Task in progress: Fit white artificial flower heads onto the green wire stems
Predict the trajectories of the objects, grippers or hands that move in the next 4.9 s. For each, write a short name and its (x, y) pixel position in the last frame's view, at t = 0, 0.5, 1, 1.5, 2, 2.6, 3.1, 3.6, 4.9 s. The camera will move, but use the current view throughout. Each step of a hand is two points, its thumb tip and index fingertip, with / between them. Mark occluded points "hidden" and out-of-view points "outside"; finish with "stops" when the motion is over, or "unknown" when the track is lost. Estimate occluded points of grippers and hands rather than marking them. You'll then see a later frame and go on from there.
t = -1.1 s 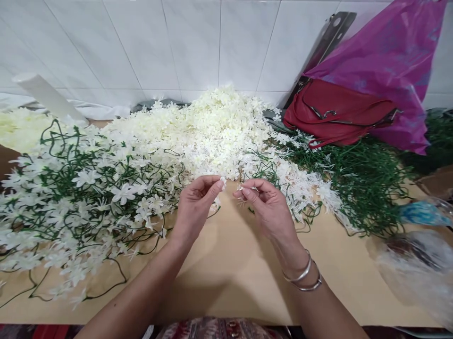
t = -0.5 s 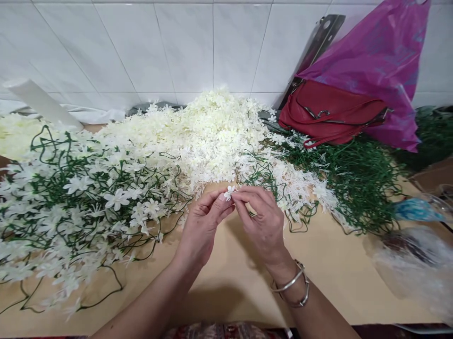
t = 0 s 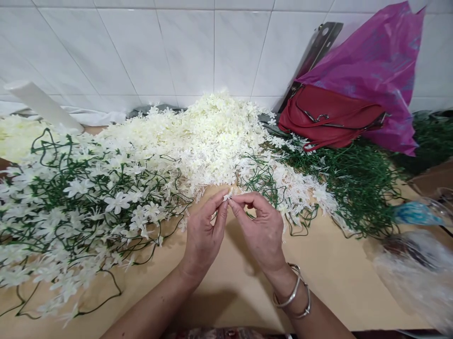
white artificial flower head: (228, 197) (225, 196) (224, 194) (227, 197) (231, 197) (233, 200) (234, 207) (227, 213) (221, 214)
green wire stem: hidden hidden hidden hidden hidden (215, 215) (220, 214) (221, 217) (218, 232)
right hand: (232, 201)/(231, 202) (231, 200)/(232, 206) (226, 199)/(225, 203) (227, 199)/(228, 201) (234, 196)/(236, 197) (231, 200)/(237, 202) (234, 208)/(236, 210) (226, 213)/(230, 217) (220, 216)/(224, 215)

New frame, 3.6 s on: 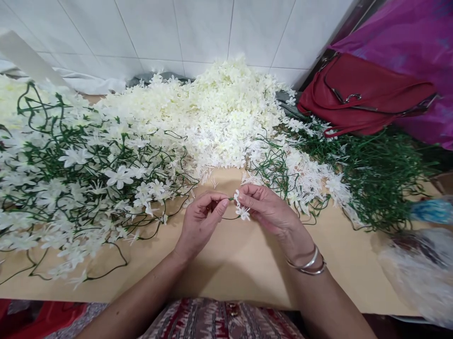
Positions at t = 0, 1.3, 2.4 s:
green wire stem: (229, 201) (225, 215) (224, 215)
right hand: (236, 196)/(239, 201) (229, 200)/(232, 198) (234, 190)/(235, 187)

